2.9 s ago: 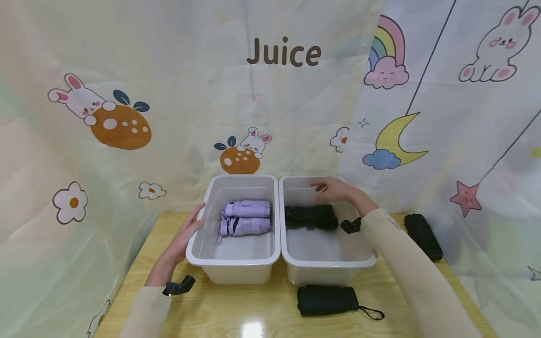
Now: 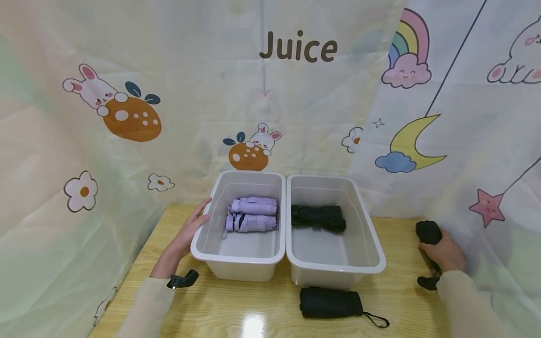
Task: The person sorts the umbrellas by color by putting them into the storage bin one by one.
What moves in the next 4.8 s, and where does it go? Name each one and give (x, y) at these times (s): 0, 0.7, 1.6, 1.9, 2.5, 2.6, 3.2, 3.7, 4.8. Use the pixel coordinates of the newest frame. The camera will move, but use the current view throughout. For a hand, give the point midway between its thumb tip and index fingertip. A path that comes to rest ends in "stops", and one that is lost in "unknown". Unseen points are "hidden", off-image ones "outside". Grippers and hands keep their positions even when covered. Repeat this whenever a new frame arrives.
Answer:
black folded umbrella: (434, 244) (433, 225) (413, 195) (399, 187) (373, 181) (366, 181) (341, 186) (324, 193) (316, 209)
right hand: (436, 238) (434, 222) (412, 195) (399, 188) (372, 181) (365, 182) (339, 186) (322, 193) (315, 207)

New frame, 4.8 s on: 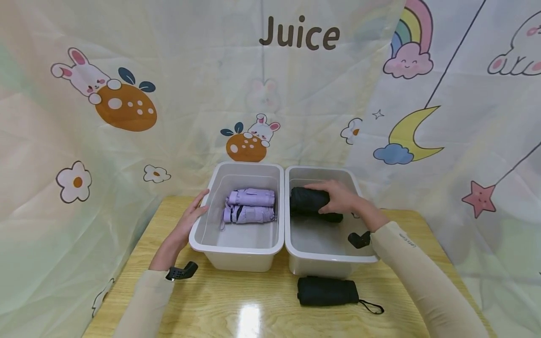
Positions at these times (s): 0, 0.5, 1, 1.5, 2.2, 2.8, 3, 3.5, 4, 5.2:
black folded umbrella: (315, 201) (317, 207) (317, 211) (316, 213) (319, 219) (321, 225) (320, 230) stops
right hand: (314, 199) (313, 208) (310, 210) (310, 212) (308, 218) (309, 218) (311, 213) (319, 205) (329, 256) (319, 302)

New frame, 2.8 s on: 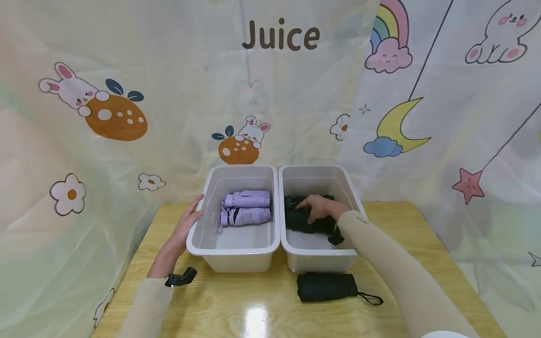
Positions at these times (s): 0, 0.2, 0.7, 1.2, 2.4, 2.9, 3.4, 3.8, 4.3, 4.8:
black folded umbrella: (327, 286) (327, 286) (327, 286) (327, 286) (324, 286) (324, 291) (321, 298) (323, 298) (335, 267) (333, 231)
right hand: (304, 216) (305, 210) (310, 202) (321, 250) (317, 297) (312, 297) (309, 300) (311, 301) (323, 270) (323, 235)

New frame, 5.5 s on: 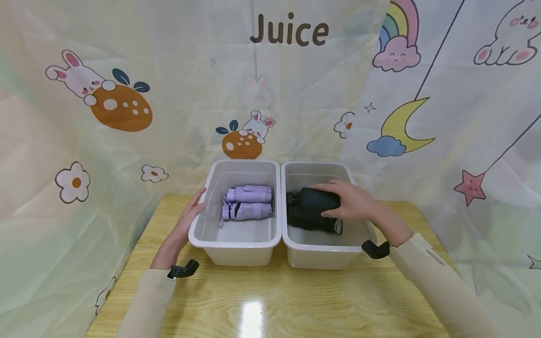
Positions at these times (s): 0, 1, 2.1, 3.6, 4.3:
black folded umbrella: (326, 202) (316, 196) (310, 198) (308, 204) (308, 205)
right hand: (318, 202) (309, 195) (302, 198) (301, 204) (301, 205)

